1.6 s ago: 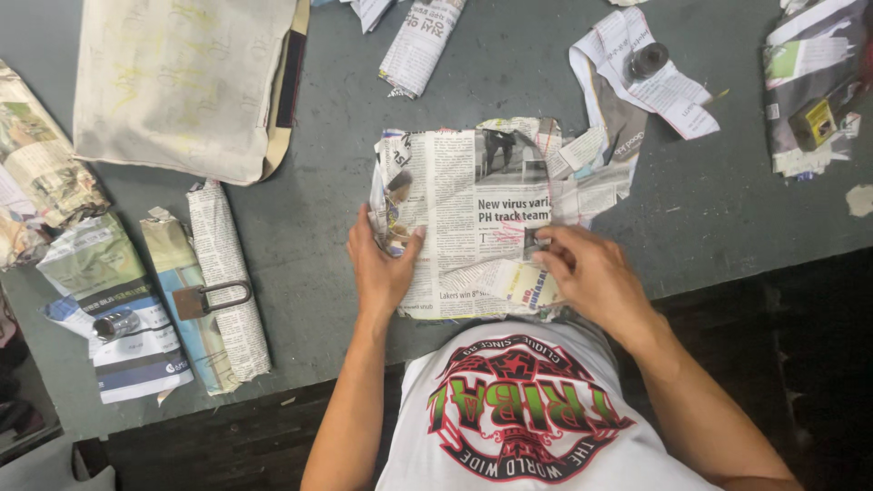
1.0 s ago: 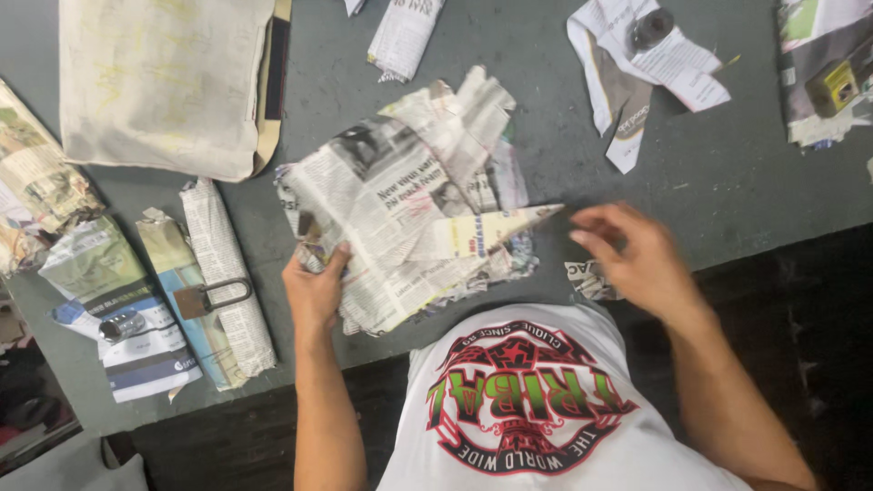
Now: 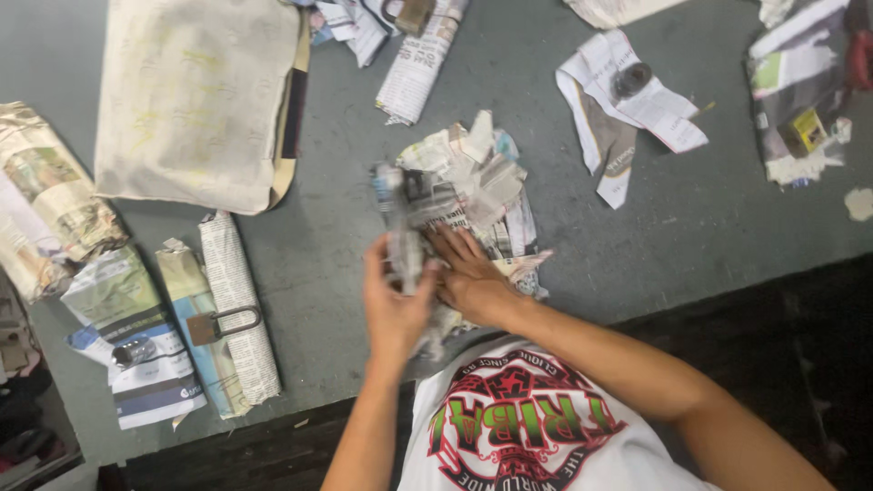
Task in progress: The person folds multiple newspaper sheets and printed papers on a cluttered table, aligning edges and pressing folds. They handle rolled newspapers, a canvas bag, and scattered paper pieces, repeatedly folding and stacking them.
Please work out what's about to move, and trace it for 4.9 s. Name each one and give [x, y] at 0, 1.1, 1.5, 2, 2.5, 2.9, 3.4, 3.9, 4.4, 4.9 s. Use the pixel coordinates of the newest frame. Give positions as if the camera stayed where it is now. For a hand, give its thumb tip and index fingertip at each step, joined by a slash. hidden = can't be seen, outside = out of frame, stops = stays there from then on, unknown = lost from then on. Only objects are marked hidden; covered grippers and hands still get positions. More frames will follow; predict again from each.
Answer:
newspaper stack with dark photo page: [450, 235] [473, 227] [465, 229] [494, 285] [511, 288] [508, 288] [504, 285] [499, 274] [492, 263] [503, 259]
left hand: [435, 265]/[397, 237] [454, 256]/[467, 232] [411, 196]/[384, 161] [427, 302]/[372, 268] [443, 246]/[439, 228] [454, 260]/[447, 232] [489, 278]/[493, 255] [486, 271]/[486, 241] [487, 307]/[486, 269] [491, 299]/[491, 246]
right hand: [438, 291]/[431, 261] [462, 283]/[490, 219] [466, 292]/[462, 228] [515, 249]/[525, 181] [525, 210]/[528, 169] [521, 249]/[505, 236] [528, 291]/[521, 262] [570, 341]/[522, 310] [547, 295]/[522, 276] [535, 253]/[530, 198]

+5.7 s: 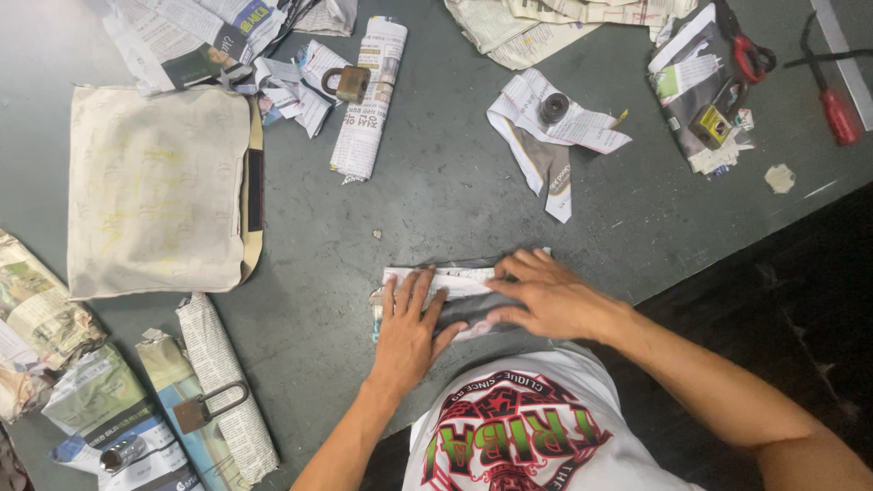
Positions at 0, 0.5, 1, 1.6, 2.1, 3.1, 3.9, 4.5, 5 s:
newspaper stack with dark photo page: [467, 297] [463, 304] [468, 297] [466, 296] [469, 292] [460, 293] [454, 290] [455, 297] [444, 272]
left hand: [466, 328]/[442, 287] [451, 308]/[437, 297] [460, 330]/[439, 304] [452, 341]/[449, 313] [449, 306]/[440, 289] [442, 271]/[435, 240] [463, 312]/[461, 269] [467, 318]/[453, 276] [422, 325]/[411, 289]
right hand: [495, 319]/[488, 284] [494, 317]/[489, 291] [502, 340]/[487, 303] [502, 331]/[491, 302] [494, 315]/[493, 287] [479, 286]/[463, 246] [473, 282]/[458, 242] [461, 317]/[455, 271] [454, 300]/[429, 260]

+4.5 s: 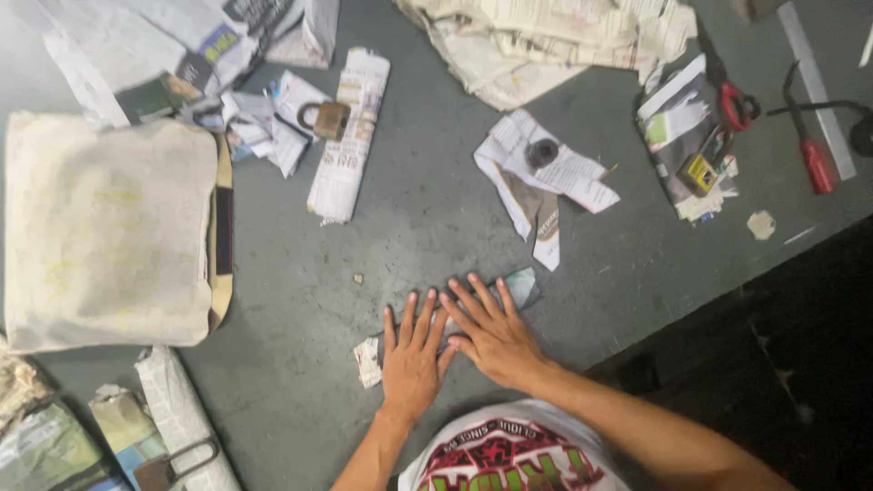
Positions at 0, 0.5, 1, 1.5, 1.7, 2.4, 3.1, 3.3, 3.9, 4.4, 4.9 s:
newspaper stack with dark photo page: [446, 325] [429, 300] [360, 147] [362, 135] [367, 137] [348, 135] [387, 273] [344, 327] [119, 481] outside outside
left hand: [457, 346]/[444, 303] [412, 354]/[402, 317] [395, 229]/[373, 205] [389, 218]/[372, 200] [392, 220]/[374, 201] [390, 217]/[365, 200] [420, 320]/[407, 311] [387, 347]/[365, 349] [235, 432]/[222, 435] outside [17, 363]/outside
right hand: [452, 345]/[446, 297] [444, 327]/[420, 286] [405, 169]/[369, 147] [328, 141]/[322, 89] [329, 144]/[321, 95] [399, 219]/[396, 180] [408, 253]/[421, 219] [385, 293]/[385, 265] [195, 425]/[167, 383] [29, 452]/[5, 396] outside

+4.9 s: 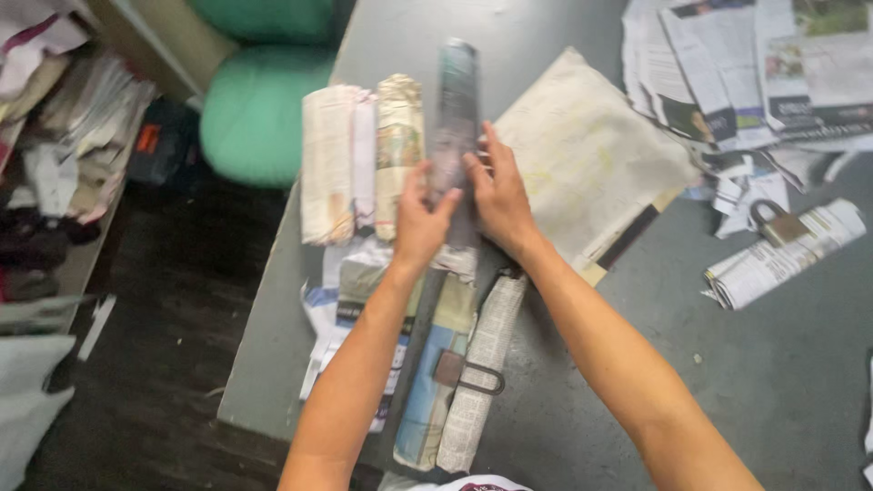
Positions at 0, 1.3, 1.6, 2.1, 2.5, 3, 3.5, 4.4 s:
newspaper stack with dark photo page: [456, 153] [468, 136] stops
cream canvas bag: [584, 164] [558, 211] [551, 194] [554, 198] [575, 215] [588, 218] [613, 208] [660, 214]
left hand: [457, 191]/[433, 160] [601, 294]/[608, 268] [598, 288]/[600, 270] [590, 255]/[584, 255] [610, 272]/[595, 257] [588, 264]/[588, 261] [612, 180]/[596, 179] [641, 215]/[629, 216]
right hand: [463, 164]/[488, 120] [606, 288]/[631, 272] [621, 278]/[627, 256] [605, 261]/[599, 271] [614, 263]/[607, 276] [614, 267]/[607, 281] [631, 279]/[629, 280] [568, 209]/[554, 205]

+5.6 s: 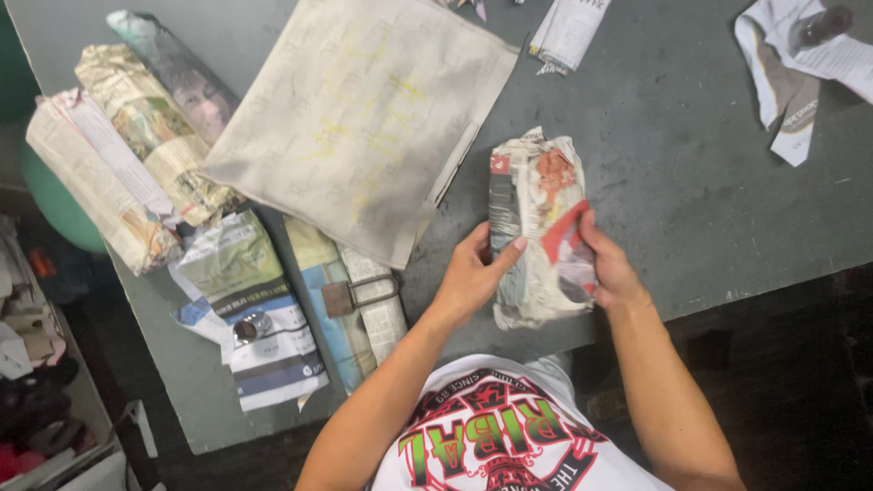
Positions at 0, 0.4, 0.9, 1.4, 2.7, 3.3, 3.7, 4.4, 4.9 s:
cream canvas bag: [362, 120] [362, 120] [362, 120] [362, 120] [362, 120] [362, 120] [362, 120] [364, 117] [346, 95]
folded newspaper bundle with red print: [542, 229] [482, 227] [496, 218] [503, 209] [543, 225] [486, 132] outside [213, 11] [213, 11]
left hand: [526, 241]/[522, 217] [483, 252]/[469, 208] [467, 237]/[460, 199] [425, 241]/[415, 209] [482, 240]/[467, 219] [471, 179]/[428, 126] outside [441, 190]/[436, 181] [264, 71]/[261, 66]
right hand: [589, 214]/[554, 212] [594, 232]/[516, 225] [503, 256]/[520, 194] [583, 218]/[557, 205] [584, 243]/[577, 205] [517, 200]/[531, 130] [472, 193]/[469, 172] [457, 185]/[460, 174] [448, 158]/[457, 178]

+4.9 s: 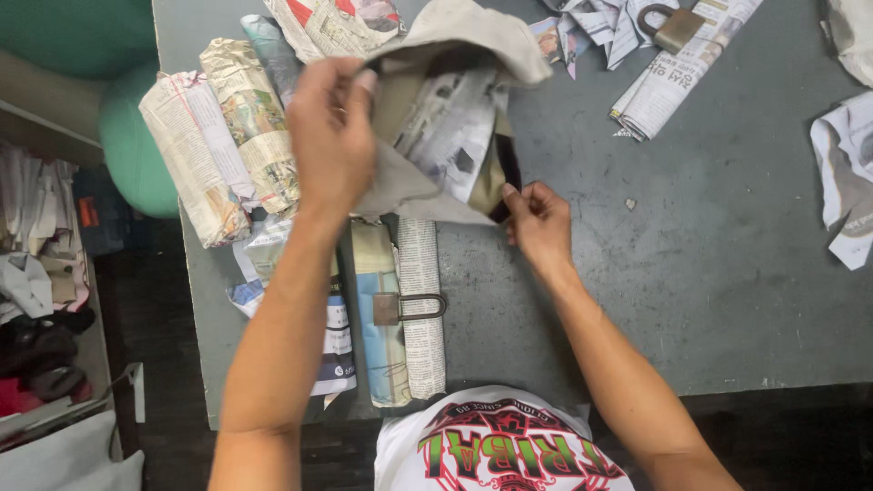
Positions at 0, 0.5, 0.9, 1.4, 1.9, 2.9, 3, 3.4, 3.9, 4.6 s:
cream canvas bag: [434, 116] [445, 103] [449, 101] [472, 146] [476, 169] [601, 176] stops
folded white printed paper bundle: [447, 125] [465, 161] [473, 158] [557, 242] [598, 310] [729, 266] [723, 267] [703, 267] [723, 271] [508, 247]
folded white sheet with black print: hidden hidden hidden hidden hidden [728, 270] [726, 273] [731, 277] [729, 271] [705, 263]
left hand: [370, 84]/[368, 79] [450, 131]/[448, 117] [453, 139]/[451, 126] [449, 144]/[446, 138] [479, 178]/[477, 150] [652, 279]/[609, 231] [634, 278]/[609, 252] [585, 265]/[606, 274] [645, 288]/[607, 247] [498, 264]/[464, 236]
right hand: [506, 186]/[511, 206] [473, 153]/[488, 156] [448, 161]/[453, 149] [590, 247]/[588, 221] [641, 327]/[624, 301] [759, 306]/[741, 281] [757, 303]/[741, 279] [751, 291]/[738, 273] [742, 301]/[735, 274] [769, 291]/[762, 269]

